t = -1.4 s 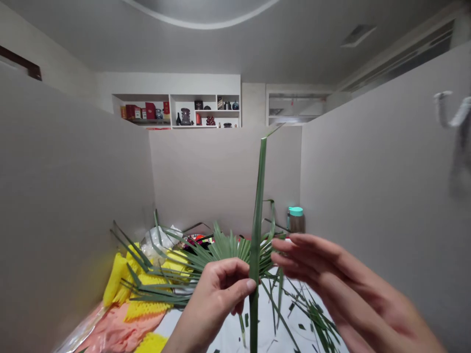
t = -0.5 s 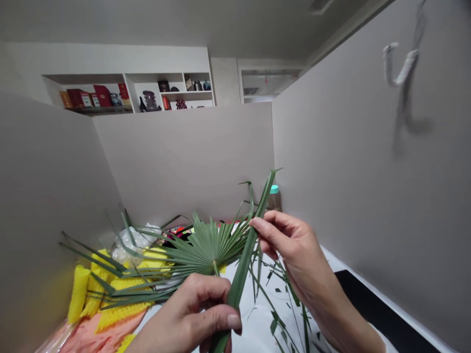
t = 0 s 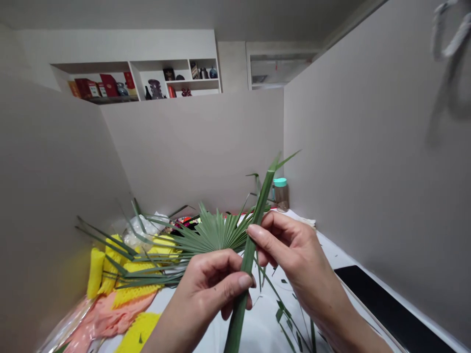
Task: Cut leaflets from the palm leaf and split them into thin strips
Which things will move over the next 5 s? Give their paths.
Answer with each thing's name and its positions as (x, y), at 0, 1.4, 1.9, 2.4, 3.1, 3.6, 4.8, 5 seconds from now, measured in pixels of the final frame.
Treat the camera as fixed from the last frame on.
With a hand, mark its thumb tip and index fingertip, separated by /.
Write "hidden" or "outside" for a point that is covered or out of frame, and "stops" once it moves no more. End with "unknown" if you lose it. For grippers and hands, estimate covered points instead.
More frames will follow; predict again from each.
long green palm leaflet with a forked tip: (249, 257) (238, 276) (205, 281) (212, 274) (207, 270) (213, 265) stops
left hand: (255, 272)/(245, 291) (245, 277)/(236, 292) (213, 243)/(202, 258) (212, 250)/(206, 254) (200, 237)/(199, 240) (211, 244)/(209, 242) stops
right hand: (246, 223)/(259, 247) (291, 189)/(288, 186) (214, 274)/(217, 279) (216, 273)/(220, 290) (214, 276)/(213, 257) (207, 269)/(214, 251) (214, 257)/(214, 259) (213, 260)/(213, 267)

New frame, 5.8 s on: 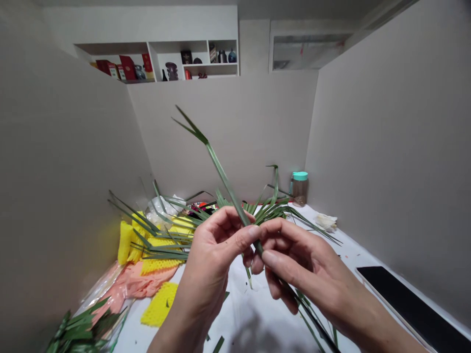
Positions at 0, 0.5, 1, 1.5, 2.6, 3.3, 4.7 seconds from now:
long green palm leaflet with a forked tip: (259, 247) (261, 249) (263, 244) (258, 248) (246, 253) (267, 249) (278, 261)
left hand: (265, 225)/(255, 224) (258, 220)/(252, 219) (256, 218)/(255, 212) (243, 216)/(241, 212) (215, 206)/(212, 207) (262, 222)/(254, 229) (264, 225)/(261, 232)
right hand: (259, 244)/(254, 245) (262, 236)/(257, 246) (257, 241)/(254, 237) (254, 240)/(255, 235) (267, 269)/(256, 233) (278, 249)/(275, 236) (280, 251)/(273, 229)

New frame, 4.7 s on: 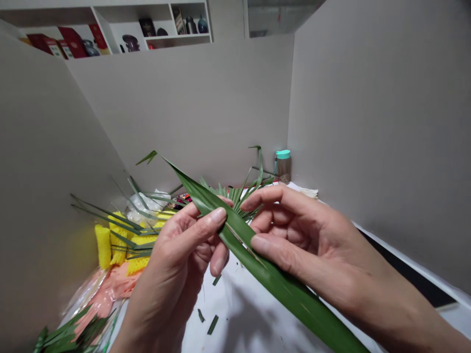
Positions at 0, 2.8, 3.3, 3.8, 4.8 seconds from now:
fan-shaped palm leaf: (230, 201) (225, 202) (219, 208) (226, 209) (213, 208)
long green palm leaflet with a thin bent tip: hidden (165, 158) (164, 170) hidden hidden
left hand: (232, 208)/(230, 217) (171, 173)/(169, 169) (179, 174)/(180, 171) unknown
right hand: (249, 233)/(240, 211) (228, 228)/(226, 233) unknown

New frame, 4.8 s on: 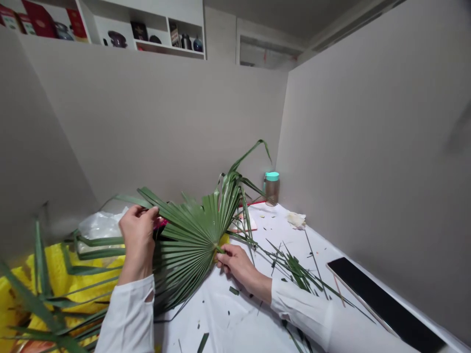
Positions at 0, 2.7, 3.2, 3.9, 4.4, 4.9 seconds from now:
fan-shaped palm leaf: (200, 235) hidden (216, 236) (216, 235) (220, 237) (221, 237)
scissors with red and yellow handles: hidden (168, 262) (164, 254) (172, 253) (176, 253) (177, 253)
right hand: (211, 256)/(211, 255) (159, 255)/(162, 254) (150, 239)/(144, 245) (157, 239)/(151, 249) (160, 241)/(154, 250) (160, 238)/(157, 242)

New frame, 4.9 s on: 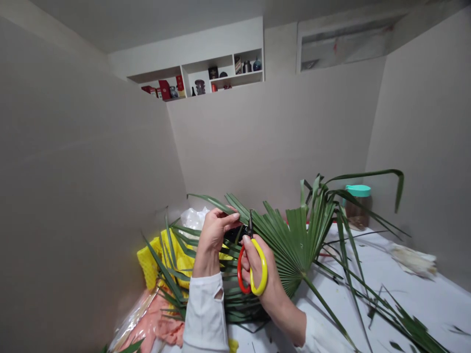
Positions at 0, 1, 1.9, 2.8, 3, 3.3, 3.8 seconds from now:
fan-shaped palm leaf: (293, 250) (286, 276) stops
scissors with red and yellow handles: (252, 253) (258, 236) (279, 240) (398, 267) (407, 265) (431, 270) outside
long green palm leaflet with a thin bent tip: (224, 207) (231, 202) (223, 203) (303, 210) (305, 210) (309, 211) (311, 213)
short blunt palm leaf offcut: hidden (251, 207) (239, 201) (344, 224) (348, 224) (358, 228) (379, 237)
left hand: (233, 203)/(234, 200) (244, 206)/(245, 202) (233, 200)/(234, 197) (346, 237)/(331, 235) (341, 235)/(330, 235) (348, 238)/(341, 236) (358, 245)/(346, 238)
right hand: (238, 236)/(235, 238) (247, 221)/(245, 223) (269, 222)/(259, 237) (338, 252)/(346, 226) (345, 255)/(346, 230) (357, 259)/(357, 229) (368, 270)/(377, 238)

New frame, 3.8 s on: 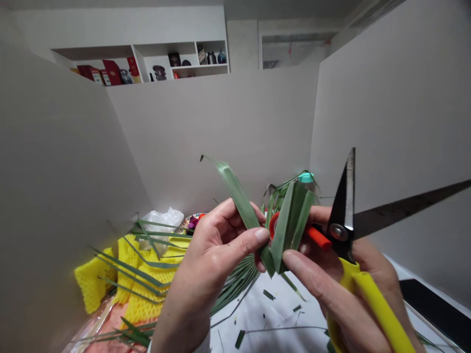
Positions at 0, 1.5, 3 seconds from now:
scissors with red and yellow handles: (346, 250) (401, 203) (454, 193)
long green palm leaflet with a thin bent tip: (243, 206) (354, 189) (363, 225)
left hand: (276, 229)/(268, 225) (309, 264)/(329, 282) (252, 246)/(250, 288)
right hand: (284, 248)/(289, 220) (353, 191)/(352, 181) (401, 202)/(397, 168)

